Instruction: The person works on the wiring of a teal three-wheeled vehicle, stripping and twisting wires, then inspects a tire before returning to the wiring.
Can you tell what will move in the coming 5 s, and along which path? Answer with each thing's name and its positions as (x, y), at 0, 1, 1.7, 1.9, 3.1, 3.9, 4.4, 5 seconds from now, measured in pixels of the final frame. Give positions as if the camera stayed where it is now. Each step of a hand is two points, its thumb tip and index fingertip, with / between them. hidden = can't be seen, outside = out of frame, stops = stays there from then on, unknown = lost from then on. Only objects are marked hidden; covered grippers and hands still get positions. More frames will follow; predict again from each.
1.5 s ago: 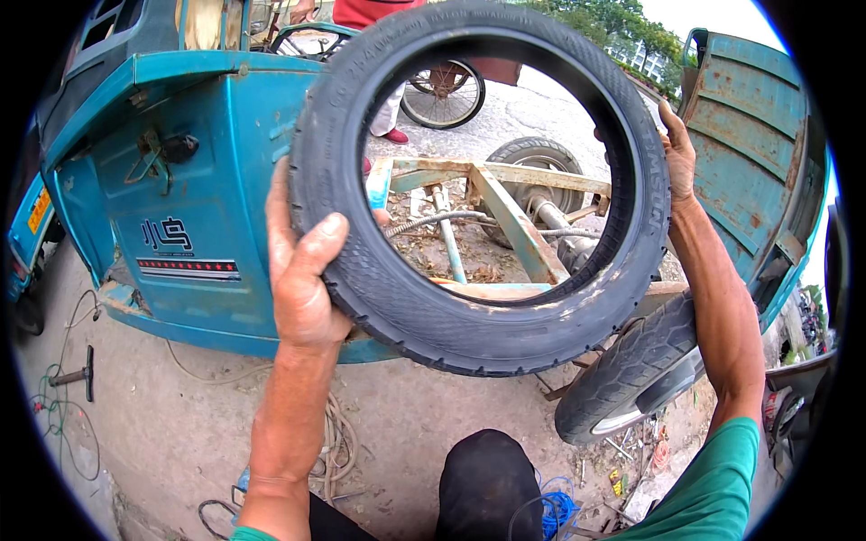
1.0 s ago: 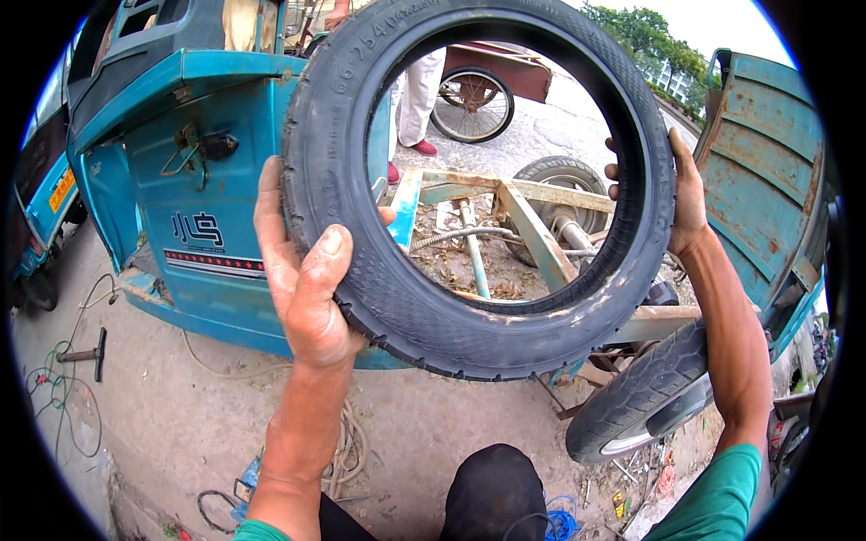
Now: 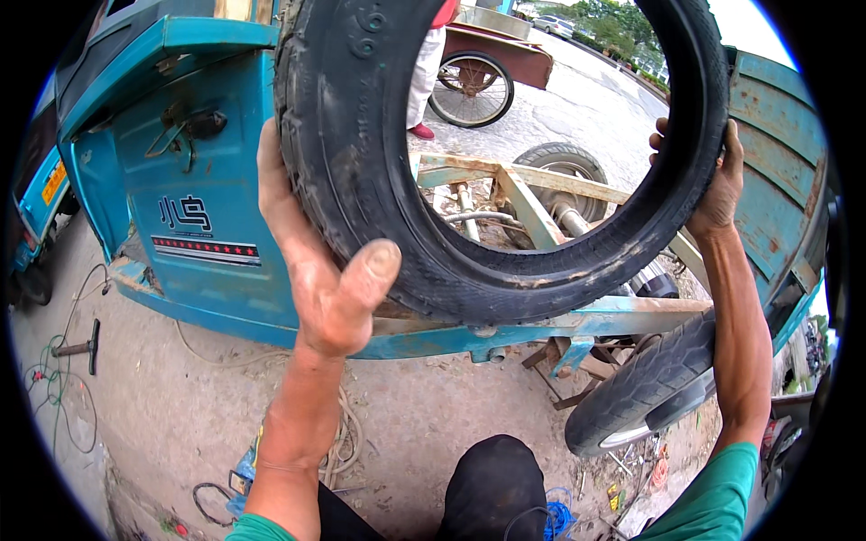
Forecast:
black rubber tire: (506, 122) (518, 105) (517, 112) (518, 112) (517, 114) (522, 120) (532, 132) (531, 126)
left hand: (387, 244)/(277, 128) (392, 209)/(313, 129) (407, 205)/(321, 132) (408, 204)/(323, 132) (404, 201)/(330, 133) (417, 158)/(317, 117) (401, 148)/(325, 111) (378, 149)/(352, 127)
right hand: (730, 125)/(666, 108) (713, 120)/(660, 115) (704, 123)/(660, 118) (704, 122)/(660, 119) (703, 120)/(661, 117) (713, 124)/(665, 117) (720, 130)/(673, 118) (717, 124)/(662, 117)

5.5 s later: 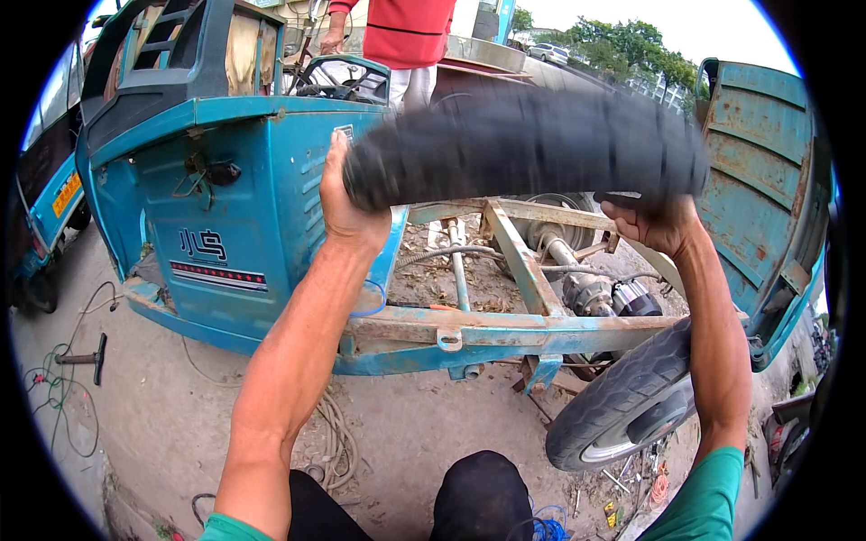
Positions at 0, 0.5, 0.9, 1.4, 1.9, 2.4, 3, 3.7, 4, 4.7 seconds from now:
black rubber tire: (525, 149) (509, 232) (509, 231) (509, 230) (514, 227) (523, 193) (284, 381) (261, 482) stops
left hand: (330, 138)/(374, 126) (381, 181)/(402, 192) (373, 181)/(401, 190) (369, 181)/(400, 191) (372, 186)/(387, 187) (357, 189)/(353, 159) (220, 424)/(186, 369) (230, 456)/(204, 417) (218, 463)/(201, 420) (221, 463)/(205, 419)
right hand: (650, 148)/(610, 168) (636, 160)/(605, 177) (643, 150)/(602, 168) (644, 149)/(601, 167) (648, 152)/(607, 155) (684, 154)/(642, 120) (414, 344)/(410, 167) (255, 427)/(271, 382) (269, 417)/(264, 387) (249, 463)/(255, 452)

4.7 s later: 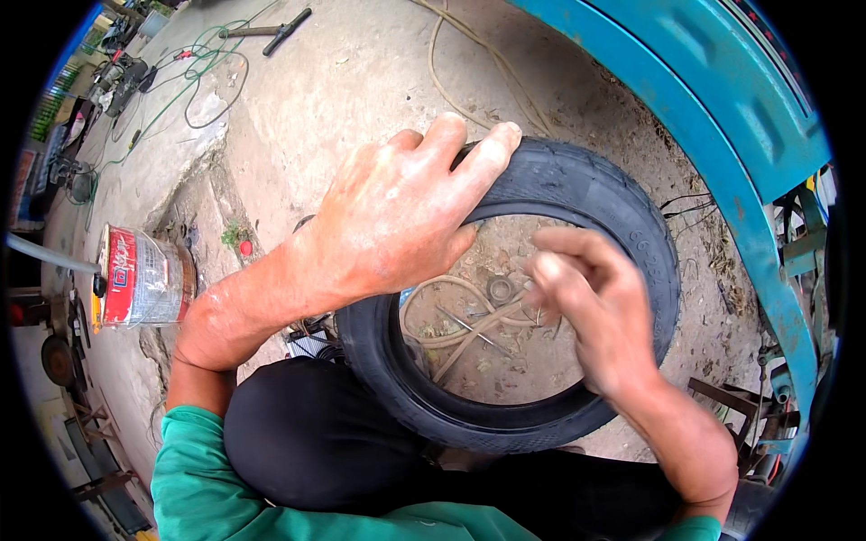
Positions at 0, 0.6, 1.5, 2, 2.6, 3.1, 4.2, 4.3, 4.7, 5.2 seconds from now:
black rubber tire: (507, 298) (522, 310) (539, 325) (608, 353) hidden hidden hidden hidden hidden hidden
left hand: (449, 219)/(506, 132) (469, 253)/(494, 156) (465, 275)/(515, 180) (474, 275)/(523, 180) unknown
right hand: (537, 268)/(537, 245) (624, 197)/(537, 185) (604, 215)/(558, 209) (581, 231)/(546, 218) unknown

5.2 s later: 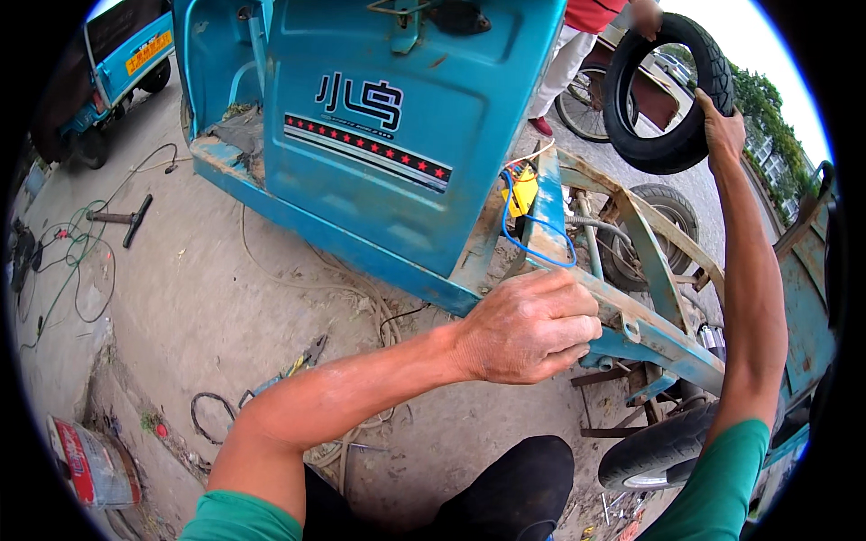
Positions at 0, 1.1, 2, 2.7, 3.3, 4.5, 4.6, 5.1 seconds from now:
thin black cable with white connector: (390, 321) (390, 321) (390, 321) (390, 321) (390, 321) (380, 376) (378, 373) (398, 380)
left hand: (576, 347)/(594, 331) (626, 377)/(615, 384) (608, 421)/(595, 416) (339, 393)/(335, 385) (339, 369)/(334, 361) (351, 365)/(349, 362) (356, 361)/(355, 357) (383, 351)/(388, 360)
right hand: (697, 93)/(727, 108) outside/(210, 532) outside (386, 422)/(382, 410) (449, 315)/(450, 305) (393, 390)/(391, 386) (397, 383)/(392, 382) (419, 351)/(411, 368)

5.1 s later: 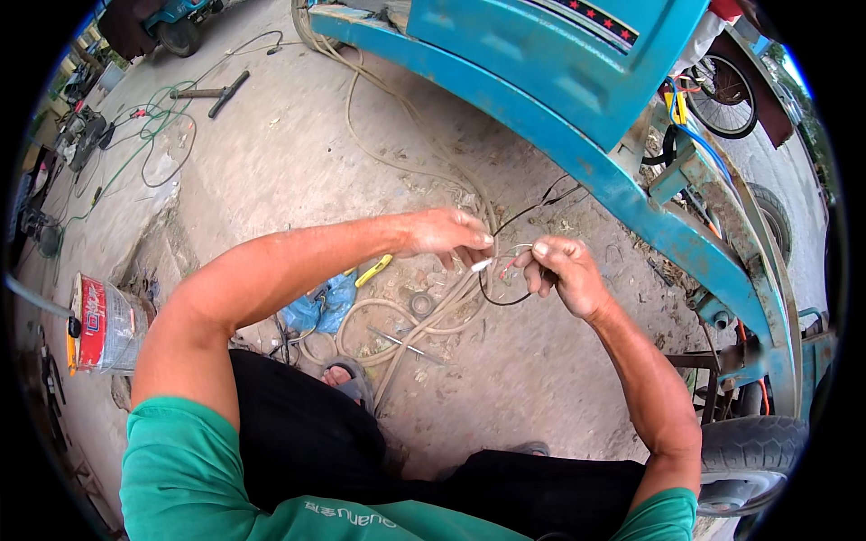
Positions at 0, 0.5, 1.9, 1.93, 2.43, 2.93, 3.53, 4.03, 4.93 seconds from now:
thin black cable with white connector: (503, 270) (528, 265) (528, 246) (528, 247) (533, 248) (542, 251) (543, 254) (541, 251) (533, 238)
left hand: (488, 240)/(487, 256) (499, 232)/(504, 238) (495, 212)/(500, 214) (495, 212)/(500, 214) (496, 215)/(500, 216) (497, 214)/(501, 217) (498, 215)/(498, 214) (495, 201)/(495, 206) (489, 184)/(494, 196)
right hand: (536, 245)/(518, 264) (537, 271)/(521, 272) (547, 228)/(543, 215) (548, 228)/(544, 216) (554, 219)/(551, 220) (552, 217)/(549, 218) (543, 223)/(542, 222) (553, 215)/(547, 217) (565, 209)/(556, 210)

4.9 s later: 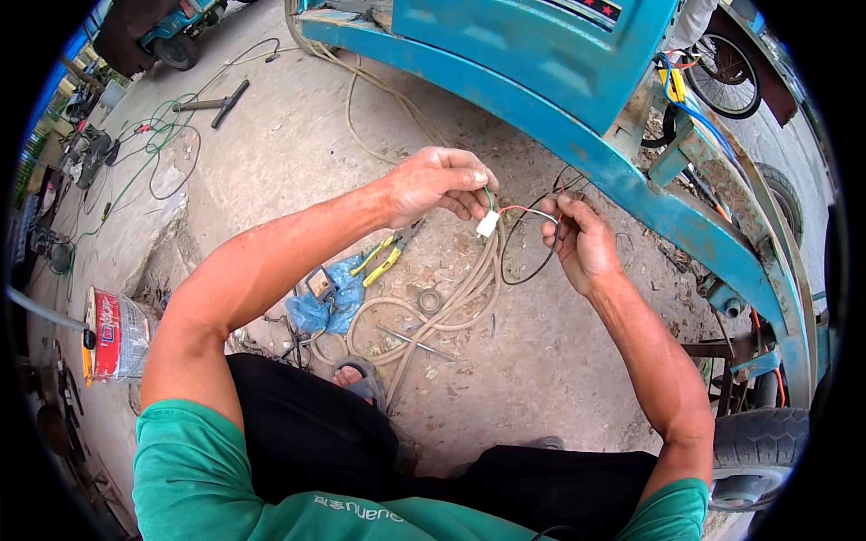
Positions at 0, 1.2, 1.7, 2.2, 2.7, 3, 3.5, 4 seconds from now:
thin black cable with white connector: (521, 230) (524, 236) (524, 238) (518, 238) (528, 240) (524, 242) (527, 251) (520, 252)
left hand: (485, 177)/(491, 189) (485, 182)/(482, 189) (475, 192)/(473, 197) (469, 203)/(461, 212) (469, 204)/(454, 218) (472, 212)/(458, 223) (484, 187)/(476, 188) (491, 190)/(486, 191)
right hand: (566, 198)/(557, 199) (564, 203)/(564, 207) (560, 202)/(560, 206) (558, 204)/(560, 213) (555, 201)/(554, 211) (553, 204)/(552, 212) stops

